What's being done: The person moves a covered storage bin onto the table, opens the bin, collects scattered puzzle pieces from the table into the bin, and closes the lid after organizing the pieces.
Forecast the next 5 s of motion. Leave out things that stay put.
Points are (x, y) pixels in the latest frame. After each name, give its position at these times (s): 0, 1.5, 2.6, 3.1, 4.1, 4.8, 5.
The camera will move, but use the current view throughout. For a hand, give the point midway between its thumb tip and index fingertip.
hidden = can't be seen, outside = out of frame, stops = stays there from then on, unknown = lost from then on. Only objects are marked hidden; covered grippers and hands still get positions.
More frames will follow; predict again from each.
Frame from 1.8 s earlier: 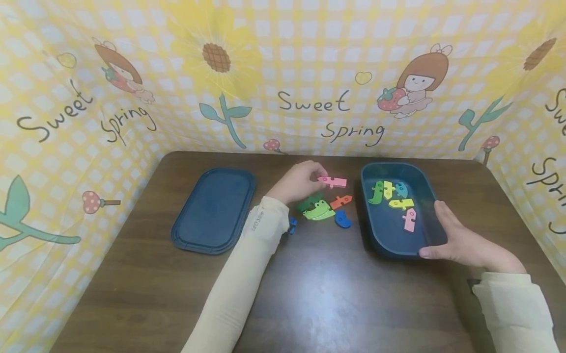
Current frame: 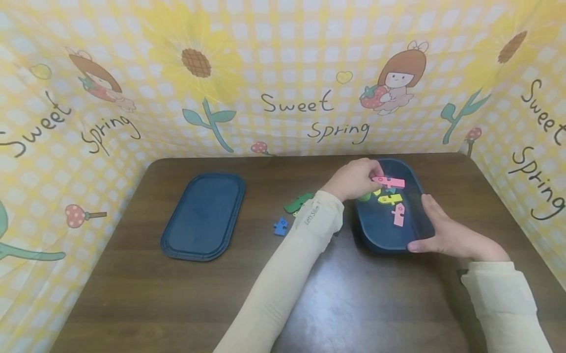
pink puzzle piece: (390, 182) (412, 184) (383, 216) stops
left hand: (370, 182) (392, 184) (389, 194) (386, 173) (323, 189) (317, 201) (320, 204)

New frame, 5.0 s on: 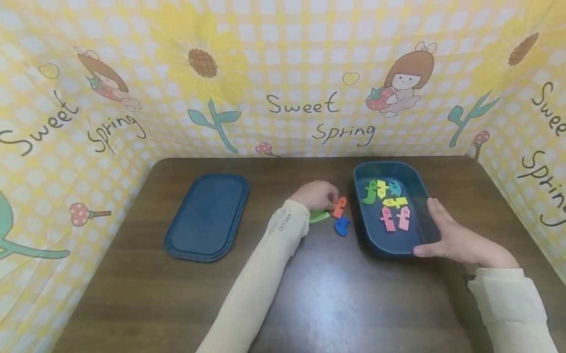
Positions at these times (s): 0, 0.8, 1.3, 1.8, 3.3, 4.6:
orange puzzle piece: (340, 207) (338, 193) (343, 189) (349, 186) (402, 168) (397, 204)
left hand: (324, 206) (322, 193) (326, 190) (332, 187) (383, 169) (382, 199)

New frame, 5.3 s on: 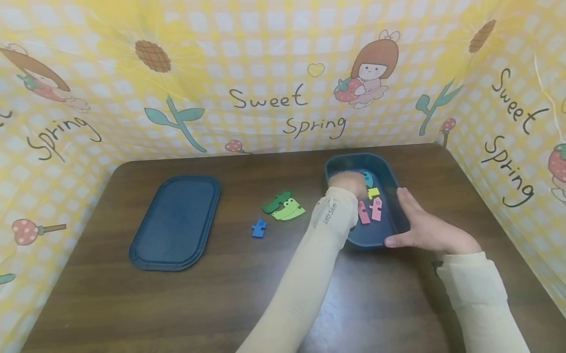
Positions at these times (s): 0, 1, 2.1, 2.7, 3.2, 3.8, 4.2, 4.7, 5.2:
left hand: (350, 196) (355, 188) (327, 163) (288, 178) (265, 195) (266, 200) (266, 196) stops

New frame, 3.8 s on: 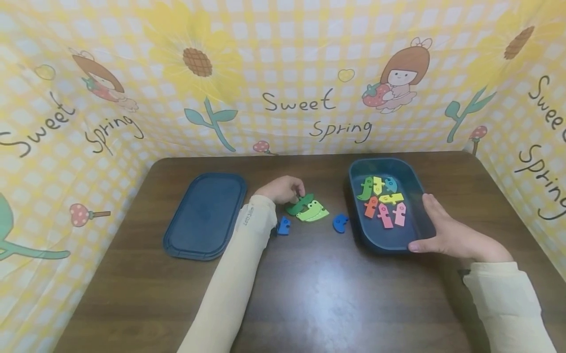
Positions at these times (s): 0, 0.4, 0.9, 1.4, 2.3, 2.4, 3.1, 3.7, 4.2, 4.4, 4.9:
dark green puzzle piece: (301, 204) (301, 202) (303, 194) (305, 195) (316, 178) (318, 177) (343, 174) (370, 170) (392, 164) (401, 162) (425, 158)
left hand: (290, 200) (290, 196) (290, 191) (288, 192) (299, 176) (300, 175) (324, 173) (350, 169) (371, 162) (379, 160) (401, 157)

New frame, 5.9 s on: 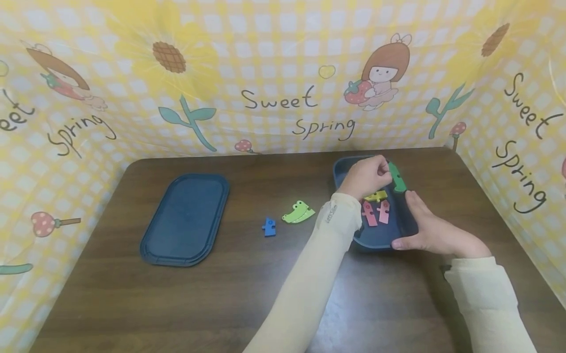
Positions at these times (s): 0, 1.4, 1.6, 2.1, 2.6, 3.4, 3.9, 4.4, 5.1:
dark green puzzle piece: (397, 177) (375, 196) stops
rounded dark blue puzzle piece: (326, 224) (326, 224) (326, 224) (326, 224) (326, 224) (327, 220) (322, 210) (325, 192) (349, 176)
left hand: (377, 175) (377, 161) (370, 150) (333, 160) (317, 203) (317, 222) (313, 214) (318, 195) (341, 179)

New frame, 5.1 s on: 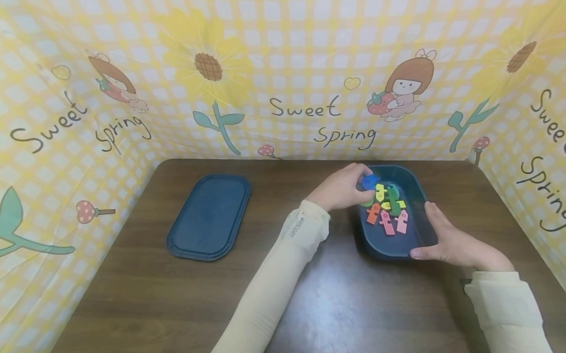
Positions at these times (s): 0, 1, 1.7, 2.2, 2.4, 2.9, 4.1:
rounded dark blue puzzle piece: (370, 182) (401, 171) (411, 166) (400, 180) (392, 186) hidden (380, 192)
left hand: (361, 185) (394, 173) (404, 168) (389, 182) (380, 186) (371, 185) (368, 171)

